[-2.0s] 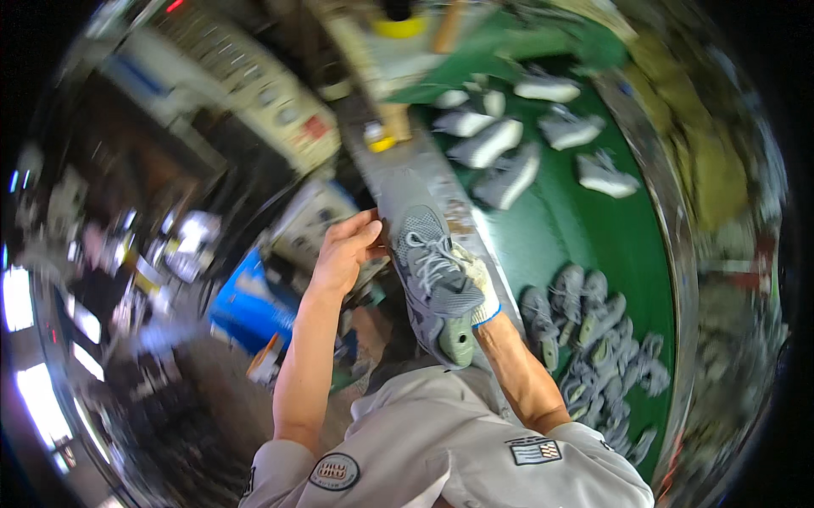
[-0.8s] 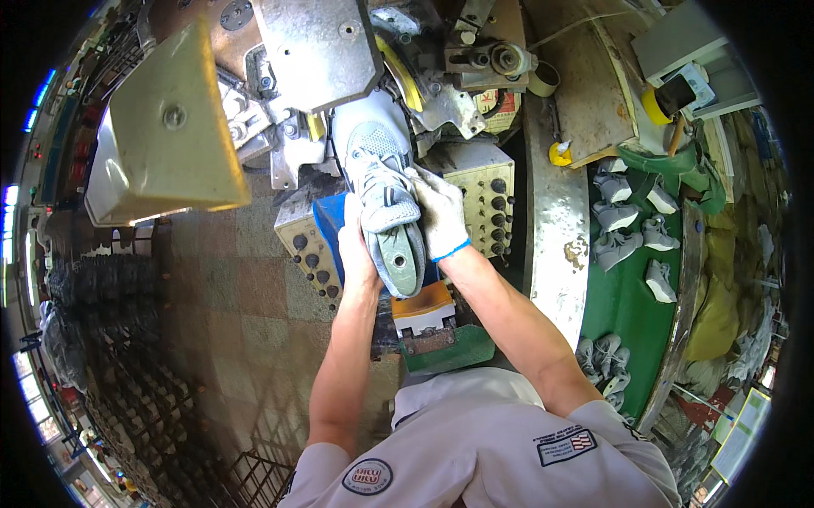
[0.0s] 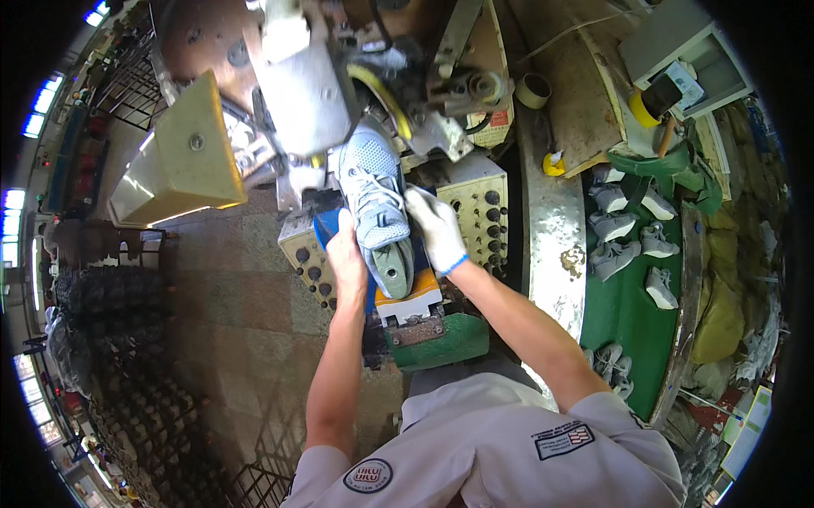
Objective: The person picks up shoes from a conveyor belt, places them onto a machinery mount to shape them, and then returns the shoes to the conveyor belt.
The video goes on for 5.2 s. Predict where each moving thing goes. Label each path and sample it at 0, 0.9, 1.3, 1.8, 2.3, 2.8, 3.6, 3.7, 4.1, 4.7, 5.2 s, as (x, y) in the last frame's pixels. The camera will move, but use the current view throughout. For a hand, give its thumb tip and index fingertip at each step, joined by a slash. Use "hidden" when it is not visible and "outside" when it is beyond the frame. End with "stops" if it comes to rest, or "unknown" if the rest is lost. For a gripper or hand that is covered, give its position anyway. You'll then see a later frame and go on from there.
grey sneaker on a green last: (378, 210) (372, 215) (373, 220) (360, 212) hidden hidden hidden hidden hidden (380, 294) (445, 342)
grey sneaker on a green last: (614, 259) (611, 259) (617, 299) (529, 274) (401, 238) (377, 205) (376, 203) (375, 208) (374, 227) stops
left hand: (345, 221)/(359, 225) (391, 245)/(362, 224) (394, 248)/(358, 224) (375, 257)/(344, 226) (355, 212)/(349, 197) (341, 206)/(365, 202) (347, 207)/(373, 209) (348, 206)/(374, 206) (394, 286)/(381, 271) (395, 316)/(370, 302) (441, 392)/(399, 358)
right hand: (416, 196)/(408, 192) (605, 253)/(596, 259) (627, 314)/(607, 294) (548, 256)/(518, 252) (431, 209)/(418, 198) (404, 180)/(391, 181) (403, 179)/(391, 196) (404, 177)/(393, 195) (508, 215)/(489, 205) (517, 254)/(505, 237) (472, 331)/(447, 285)

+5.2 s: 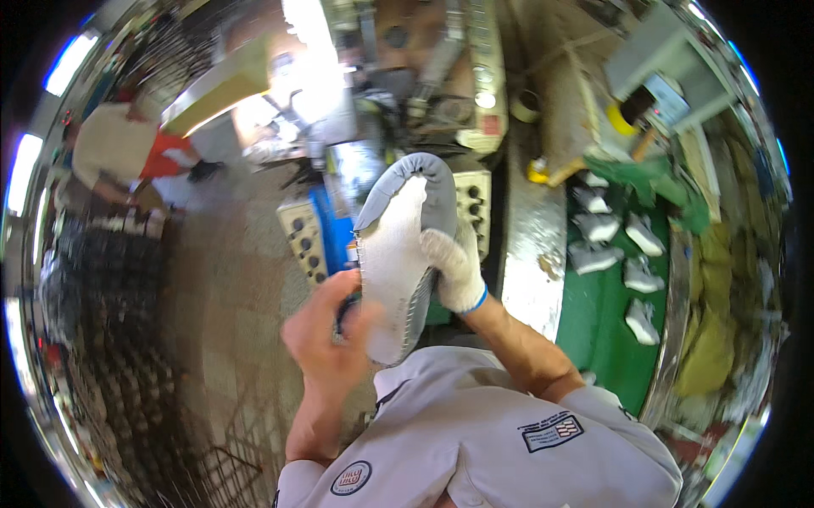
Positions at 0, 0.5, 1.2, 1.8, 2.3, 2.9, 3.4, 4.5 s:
grey sneaker on a green last: (397, 254) (566, 312) (598, 359) stops
grey sneaker on a green last: (359, 171) (359, 171) (359, 171) hidden hidden hidden hidden (343, 285)
grey sneaker on a green last: (594, 257) (594, 257) (589, 262) (462, 230) (369, 170) (365, 167) (369, 173) (377, 166)
left hand: (386, 296)/(354, 256) (551, 278)/(544, 282) (491, 305)/(486, 304) (425, 195)/(429, 193) (335, 163)/(325, 148) (340, 169)/(364, 172) (343, 170)/(362, 168) (346, 299)/(343, 286)
right hand: (418, 238)/(405, 211) (585, 290)/(585, 283) (581, 260)/(585, 269) (486, 229)/(469, 219) (393, 169)/(394, 147) (388, 161)/(386, 152) (386, 160)/(381, 161) (481, 223)/(472, 210)

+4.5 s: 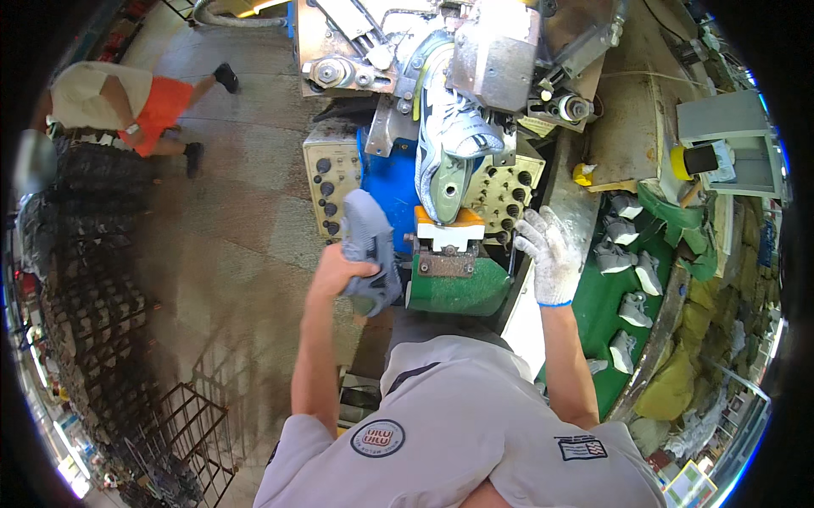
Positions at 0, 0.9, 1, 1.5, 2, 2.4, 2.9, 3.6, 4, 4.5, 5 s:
grey sneaker on a green last: (370, 250) (582, 349) (581, 380) (576, 385) stops
grey sneaker on a green last: (452, 127) hidden hidden hidden hidden hidden hidden hidden hidden hidden (400, 226)
grey sneaker on a green last: (622, 352) (622, 352) (622, 352) (615, 359) (623, 328) (537, 219) (469, 119) (462, 119) (469, 120) (466, 133) (466, 133)
left hand: (376, 269)/(370, 252) (601, 309)/(586, 296) (596, 311)/(582, 301) (549, 300)/(540, 296) (604, 272)/(597, 261) (484, 171)/(480, 166) (411, 112)/(396, 97) (415, 128)/(437, 137) (419, 132)/(432, 138) (401, 256)/(386, 226) (402, 252)/(383, 248)
right hand: (555, 228)/(542, 208) (611, 337)/(608, 327) (611, 361)/(604, 360) (614, 351)/(607, 365) (609, 338)/(607, 318) (553, 211)/(531, 194) (484, 115)/(470, 109) (480, 120)/(463, 121) (481, 116)/(464, 123) (553, 209)/(536, 196) (559, 223)/(546, 210)

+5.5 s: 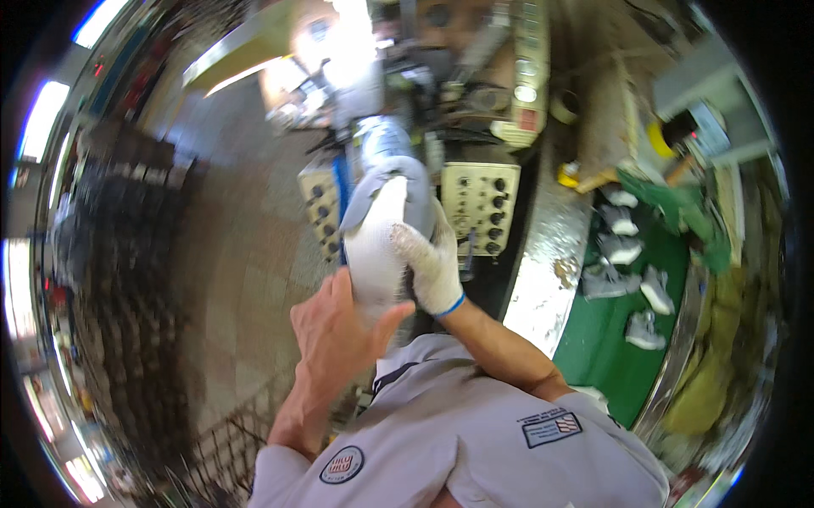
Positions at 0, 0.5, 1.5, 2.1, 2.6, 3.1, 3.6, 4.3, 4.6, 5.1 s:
grey sneaker on a green last: (385, 235) (571, 314) (587, 368) stops
grey sneaker on a green last: (383, 140) (383, 140) (383, 140) hidden hidden hidden hidden (356, 266) (343, 266) (540, 317)
grey sneaker on a green last: (609, 282) (609, 282) (563, 286) (406, 166) (386, 144) (389, 145) (388, 152) (388, 152) (388, 152) hidden
left hand: (382, 296)/(350, 277) (548, 266)/(541, 255) (399, 199)/(393, 191) (367, 157)/(358, 142) (374, 157)/(386, 151) (373, 154)/(389, 151) (372, 208)/(369, 209) (353, 276)/(349, 264) (327, 296)/(347, 251) (558, 308)/(560, 306)
right hand: (398, 233)/(402, 195) (597, 293)/(596, 280) (577, 293)/(550, 271) (428, 161)/(430, 146) (413, 135)/(405, 133) (417, 139)/(405, 144) (471, 178)/(457, 170) (491, 232)/(478, 219) (405, 255)/(382, 204) (622, 313)/(615, 297)

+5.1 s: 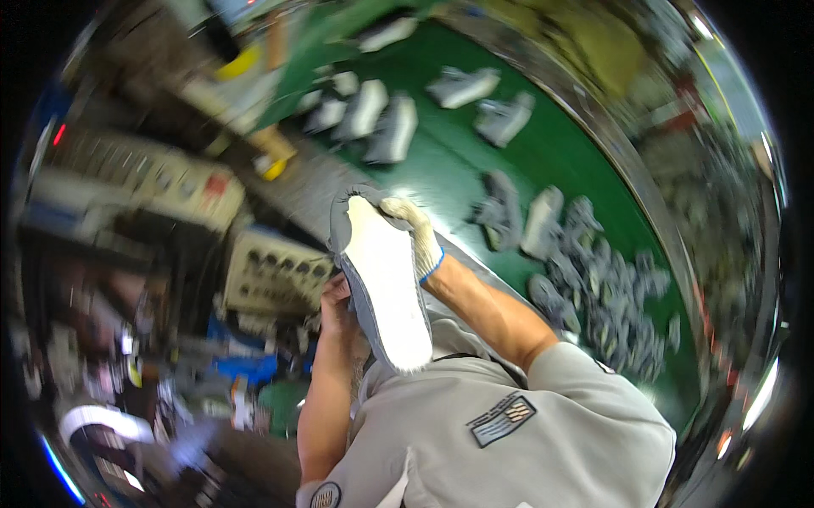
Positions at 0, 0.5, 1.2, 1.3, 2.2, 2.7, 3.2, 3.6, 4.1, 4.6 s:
grey sneaker on a green last: (382, 277) (503, 219) (503, 219) (503, 219) (503, 219) (503, 219) hidden hidden hidden hidden
grey sneaker on a green last: hidden hidden hidden hidden hidden hidden hidden (280, 350) (242, 475) (346, 306)
grey sneaker on a green last: (505, 118) (505, 118) (371, 229) (305, 279) (185, 374) (188, 371) (193, 377) (193, 377) (193, 377) hidden
left hand: (355, 283)/(364, 268) (364, 283)/(365, 286) (285, 255)/(282, 245) (246, 276)/(253, 268) (189, 383)/(192, 368) (195, 377)/(199, 360) (229, 376)/(235, 365) (302, 346)/(297, 349) (253, 473)/(246, 458) (306, 289)/(314, 279)
right hand: (390, 204)/(368, 207) (508, 148)/(530, 156) (382, 218)/(359, 227) (324, 251)/(306, 260) (179, 352)/(182, 353) (183, 346)/(187, 354) (206, 320)/(208, 318) (262, 294)/(262, 288) (213, 400)/(210, 398) (333, 254)/(323, 256)

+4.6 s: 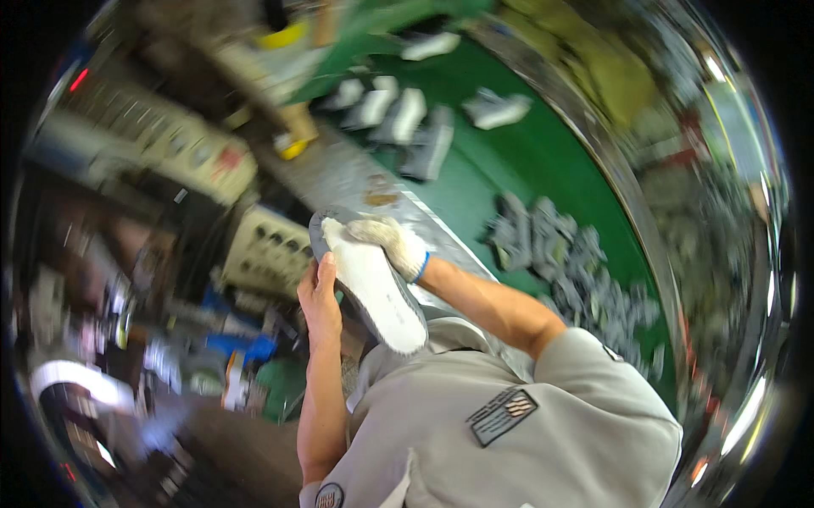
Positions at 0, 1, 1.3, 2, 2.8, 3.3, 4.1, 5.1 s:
grey sneaker on a green last: (496, 109) (479, 123) (345, 228) (173, 347) (179, 335) (186, 336) (187, 336) (161, 362)
left hand: (327, 260)/(332, 254) (343, 268)/(343, 265) (273, 229)/(277, 222) (169, 363)/(161, 358) (179, 348)/(191, 332) (191, 352)/(202, 335) (272, 413)/(265, 404) (188, 359)/(176, 360)
right hand: (361, 228)/(347, 230) (492, 141)/(472, 136) (371, 202)/(347, 207) (172, 318)/(171, 311) (184, 308)/(188, 317) (188, 302)/(193, 310) (249, 312)/(248, 302) (452, 178)/(481, 169)

